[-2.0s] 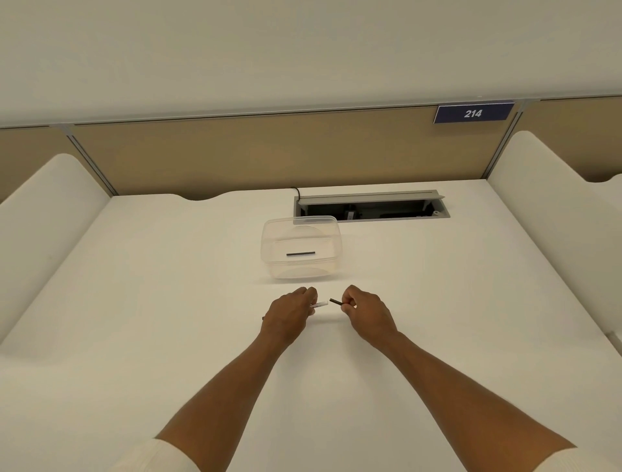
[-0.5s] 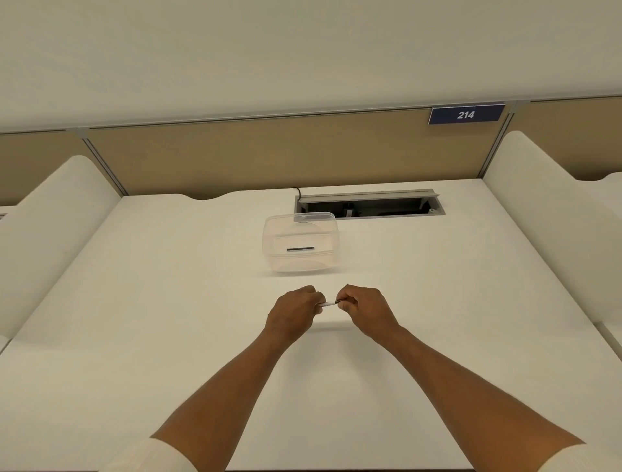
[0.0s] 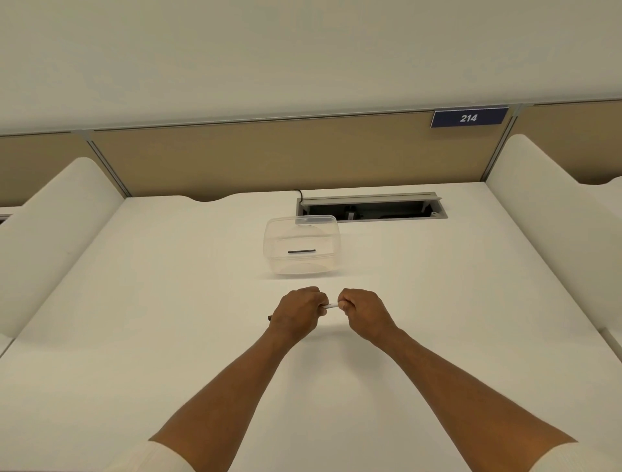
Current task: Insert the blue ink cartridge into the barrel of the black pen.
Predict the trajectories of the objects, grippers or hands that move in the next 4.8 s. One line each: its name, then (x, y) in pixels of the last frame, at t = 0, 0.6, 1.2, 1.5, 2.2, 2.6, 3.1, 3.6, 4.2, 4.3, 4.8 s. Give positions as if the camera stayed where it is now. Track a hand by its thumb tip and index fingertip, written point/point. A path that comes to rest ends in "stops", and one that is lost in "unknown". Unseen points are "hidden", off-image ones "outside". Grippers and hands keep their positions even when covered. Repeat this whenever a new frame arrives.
right hand: (345, 303)/(345, 311) (343, 300)/(344, 317) (344, 292)/(352, 305) (341, 297)/(352, 310) (343, 290)/(347, 311) (345, 293)/(351, 309) (346, 286)/(345, 308) (342, 297)/(349, 315) (342, 300)/(350, 312) (344, 300)/(354, 314) (339, 298)/(345, 307)

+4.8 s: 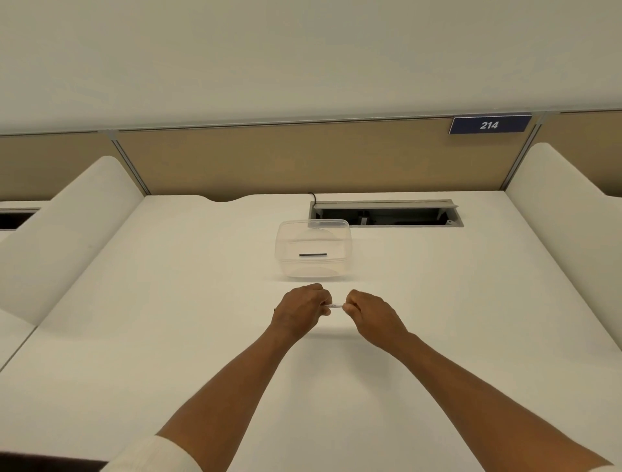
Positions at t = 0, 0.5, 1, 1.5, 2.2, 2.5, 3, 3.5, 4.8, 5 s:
white pen with black cap: (312, 308) (319, 302) (316, 305) (316, 306) (314, 306) (315, 302) (318, 301) (325, 301) (358, 302) (357, 306)
left hand: (326, 308)/(326, 305) (332, 304)/(331, 301) (330, 306)/(329, 303) (330, 307)/(328, 305) (329, 306)/(327, 304) (324, 306)/(326, 305) (328, 305)/(330, 304) (333, 306)/(337, 308) (359, 299)/(354, 296) (359, 304)/(354, 300)
right hand: (349, 303)/(354, 313) (353, 299)/(360, 313) (352, 303)/(357, 310) (351, 303)/(355, 320) (351, 302)/(356, 320) (348, 298)/(348, 320) (351, 304)/(358, 319) (346, 308)/(347, 318) (364, 321)/(362, 330) (367, 317)/(365, 320)

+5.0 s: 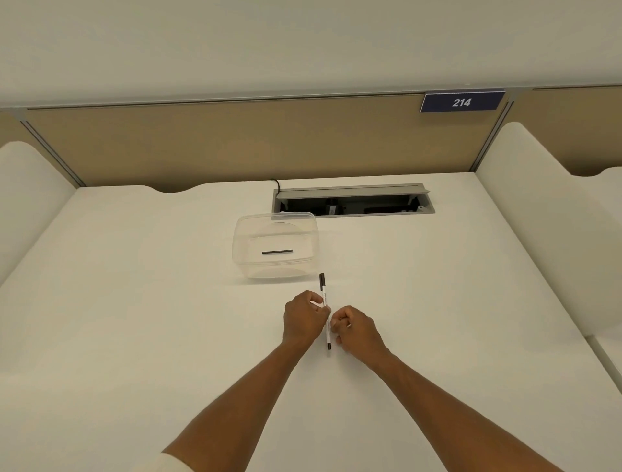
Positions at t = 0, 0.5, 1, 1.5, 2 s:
left hand: (327, 309)/(322, 304) (330, 314)/(324, 311) (330, 315)/(325, 313) stops
right hand: (337, 322)/(334, 326) (337, 313)/(328, 313) stops

